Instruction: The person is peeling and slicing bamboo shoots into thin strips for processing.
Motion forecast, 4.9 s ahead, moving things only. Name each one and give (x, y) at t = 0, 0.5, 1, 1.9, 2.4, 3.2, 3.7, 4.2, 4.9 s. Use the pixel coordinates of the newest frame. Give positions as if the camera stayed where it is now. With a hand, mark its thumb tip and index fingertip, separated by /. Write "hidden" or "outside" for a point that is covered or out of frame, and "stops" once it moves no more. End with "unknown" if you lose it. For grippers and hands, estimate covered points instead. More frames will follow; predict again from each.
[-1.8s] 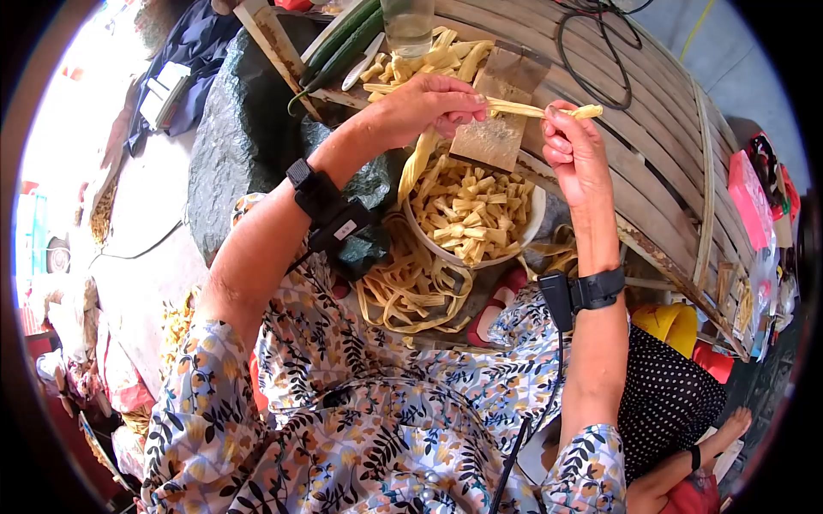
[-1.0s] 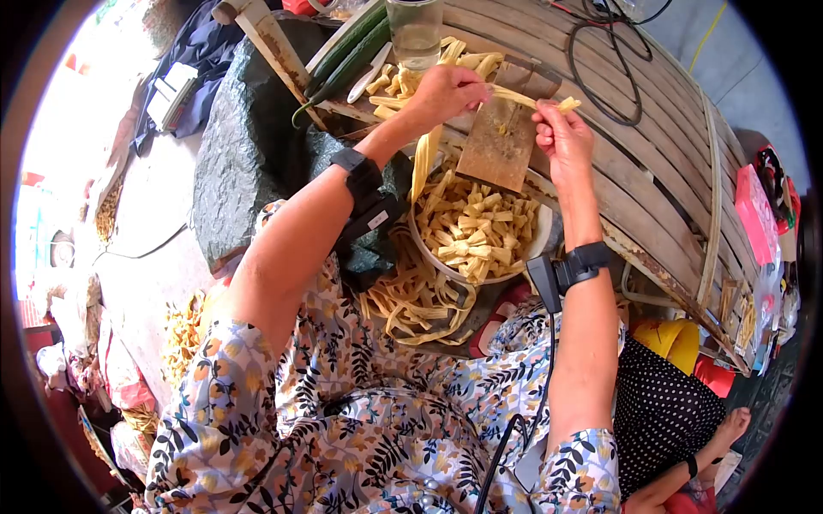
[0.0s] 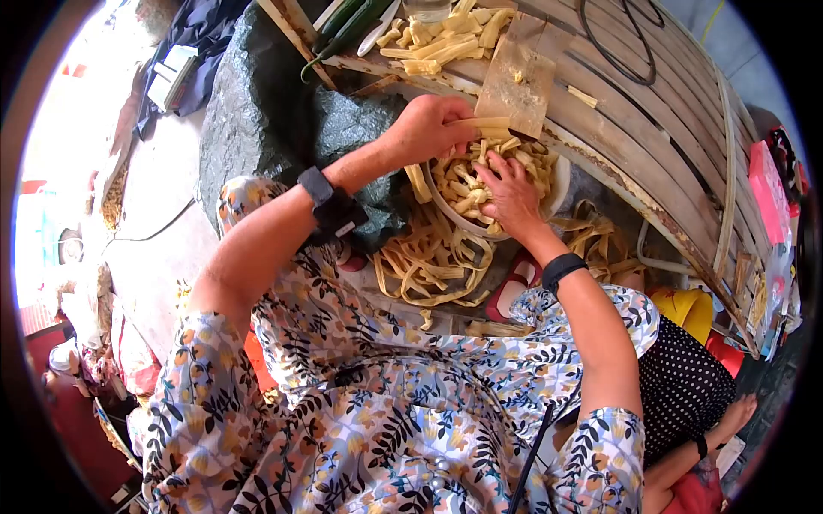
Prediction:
long pale yellow strip: (484, 125) (469, 175) (487, 159) (584, 143) (524, 145) (515, 140) (521, 132) (533, 133) (512, 61)
left hand: (474, 131)/(468, 135) (457, 180)/(456, 172) (475, 166)/(474, 161) (557, 109)/(567, 107) (523, 157)/(524, 191) (512, 131)/(505, 132) (518, 124)/(525, 133) (505, 135)/(504, 158) (498, 56)/(490, 73)
right hand: (487, 200)/(479, 166) (495, 140)/(503, 133) (518, 195)/(526, 201) (578, 219)/(535, 188) (511, 153)/(509, 127) (506, 144)/(507, 136) (579, 114)/(575, 110) (515, 135)/(509, 129) (572, 70)/(569, 72)

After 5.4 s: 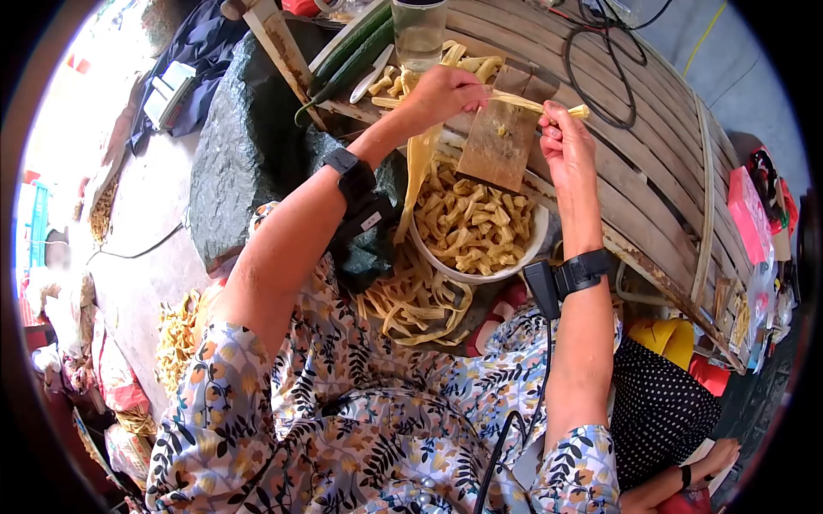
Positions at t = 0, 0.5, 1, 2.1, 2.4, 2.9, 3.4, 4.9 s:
long pale yellow strip: (496, 96) (411, 146) (505, 157) (494, 189) (489, 188) (491, 229) (497, 197) (510, 192)
knotted pale yellow piece: hidden (576, 146) (541, 177) hidden hidden hidden hidden hidden
left hand: (488, 92)/(483, 106) (464, 95)/(460, 107) (513, 174)/(515, 173) (494, 210)/(486, 218) (479, 194)/(481, 201) (477, 223)/(474, 209) (499, 203)/(509, 233) (498, 187)/(499, 207)
right hand: (550, 104)/(548, 105) (568, 144)/(566, 150) (526, 178)/(519, 170) (521, 196)/(519, 179) (534, 196)/(529, 185) (493, 219)/(487, 234) (510, 198)/(505, 166) (549, 177)/(546, 167)

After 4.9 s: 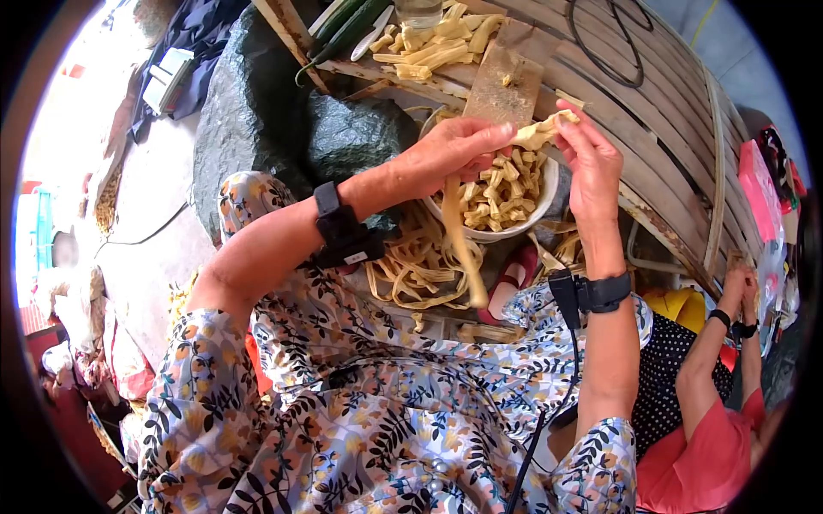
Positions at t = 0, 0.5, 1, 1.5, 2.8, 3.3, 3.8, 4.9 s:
long pale yellow strip: (519, 136) (525, 141) (502, 130) (504, 63) (432, 94) (489, 116) (471, 110) (477, 129)
knotted pale yellow piece: hidden hidden hidden hidden (568, 82) (543, 142) (535, 131) hidden
left hand: (507, 130)/(509, 153) (497, 149)/(495, 168) (487, 124)/(482, 145) (491, 61)/(486, 71) (482, 35)/(483, 55) (514, 143)/(505, 134) (498, 128)/(499, 134) (489, 144)/(495, 148)
right hand: (561, 122)/(557, 112) (502, 144)/(497, 136) (530, 126)/(529, 121) (553, 69)/(551, 69) (563, 77)/(554, 82) (541, 137)/(525, 142) (525, 139)/(517, 130) (544, 128)/(537, 118)

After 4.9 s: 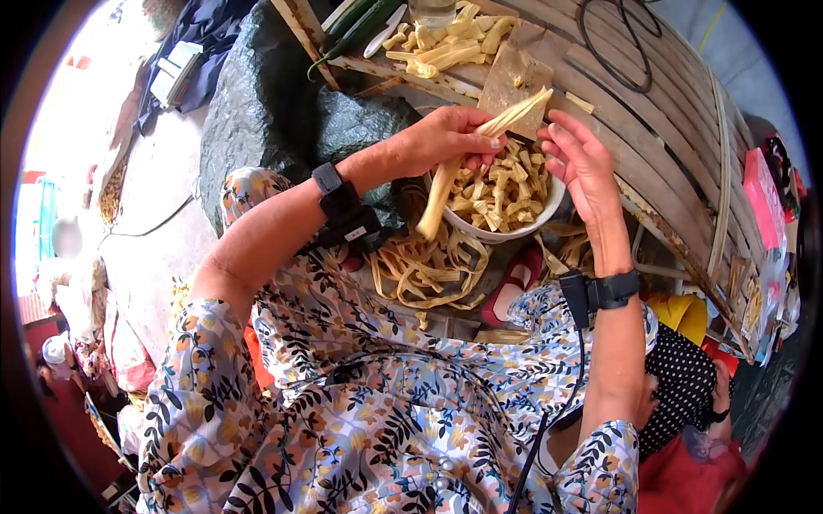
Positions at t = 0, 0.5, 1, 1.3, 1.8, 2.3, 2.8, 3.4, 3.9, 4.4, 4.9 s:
long pale yellow strip: (489, 128) (518, 142) (495, 173) (499, 169) (490, 145) (503, 140) (504, 153) (487, 126) (476, 122) (474, 117) (494, 109)
left hand: (501, 143)/(506, 147) (484, 142)/(494, 200) (489, 210)/(491, 212) (475, 163)/(508, 150) (483, 149)/(490, 134) (487, 145)/(493, 128) (485, 187)/(490, 173) (475, 107)/(477, 137) (487, 131)/(481, 141) (490, 127)/(485, 134) (475, 82)/(488, 103)
right hand: (555, 129)/(548, 120) (536, 144)/(530, 135) (494, 165)/(495, 177) (504, 169)/(494, 182) (497, 152)/(497, 148) (510, 153)/(504, 140) (507, 144)/(489, 164) (517, 151)/(505, 158) (505, 158)/(497, 171) (502, 158)/(498, 170) (544, 134)/(535, 136)

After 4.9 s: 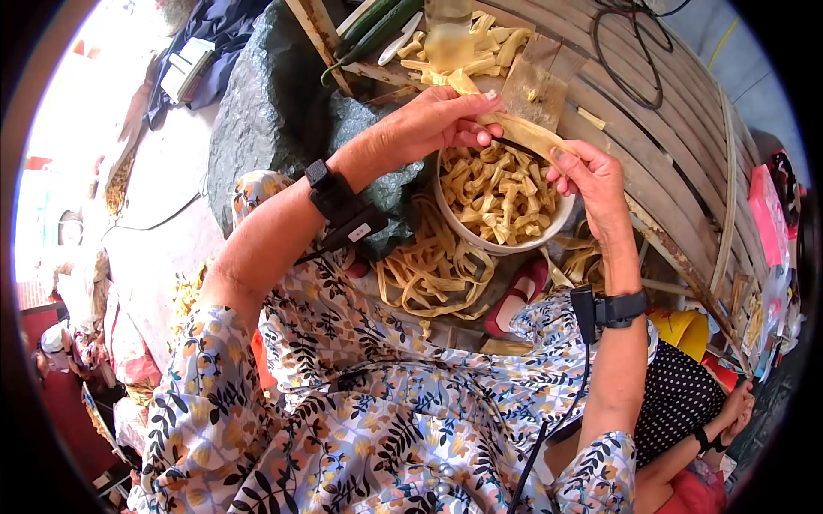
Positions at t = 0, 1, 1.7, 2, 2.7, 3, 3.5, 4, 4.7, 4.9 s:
long pale yellow strip: (509, 125) (519, 118) (535, 66) (536, 66) (496, 69) (492, 94) (504, 189) hidden hidden hidden
short flat pale yellow piece: hidden hidden hidden hidden (591, 113) (574, 39) hidden hidden hidden hidden
left hand: (493, 97)/(504, 118) (504, 102)/(507, 125) (525, 57)/(525, 60) (524, 54)/(524, 58) (478, 45)/(501, 71) (486, 82)/(502, 96) (503, 185)/(493, 198) (456, 175)/(451, 184) (439, 203)/(431, 209) (442, 199)/(436, 204)
right hand: (558, 151)/(548, 153) (569, 135)/(561, 128) (577, 82)/(573, 81) (571, 81)/(568, 80) (604, 123)/(598, 115) (594, 47)/(591, 35) (607, 145)/(596, 134) (520, 255)/(520, 261) (418, 267)/(417, 255) (436, 280)/(435, 273)

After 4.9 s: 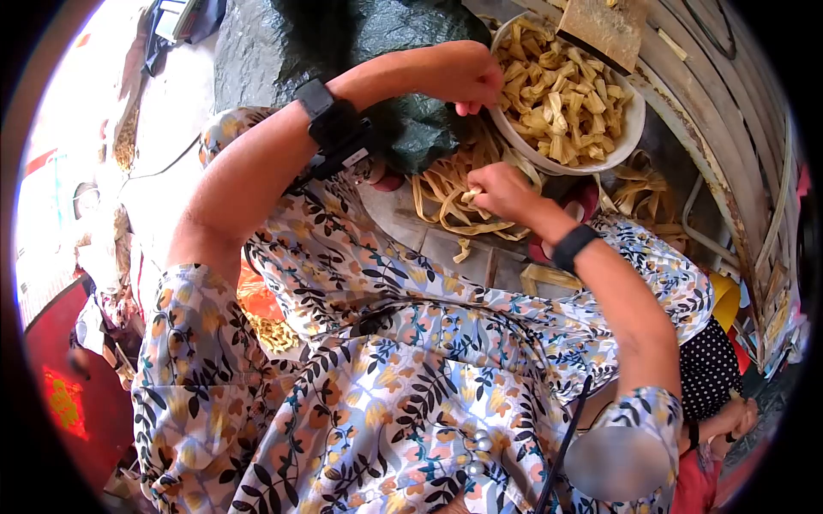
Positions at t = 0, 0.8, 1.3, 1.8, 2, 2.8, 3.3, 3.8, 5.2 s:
long pale yellow strip: (471, 195) (763, 218) (759, 140) (518, 79) (513, 93) (601, 116) (613, 53) (608, 76) (632, 61)
left hand: (493, 101)/(484, 106) (632, 181)/(619, 185) (600, 18)/(608, 54) (564, 52)/(560, 45) (516, 0)/(526, 8) (574, 92)/(578, 80) (586, 48)/(594, 78) (601, 78)/(604, 90) (618, 60)/(617, 80)

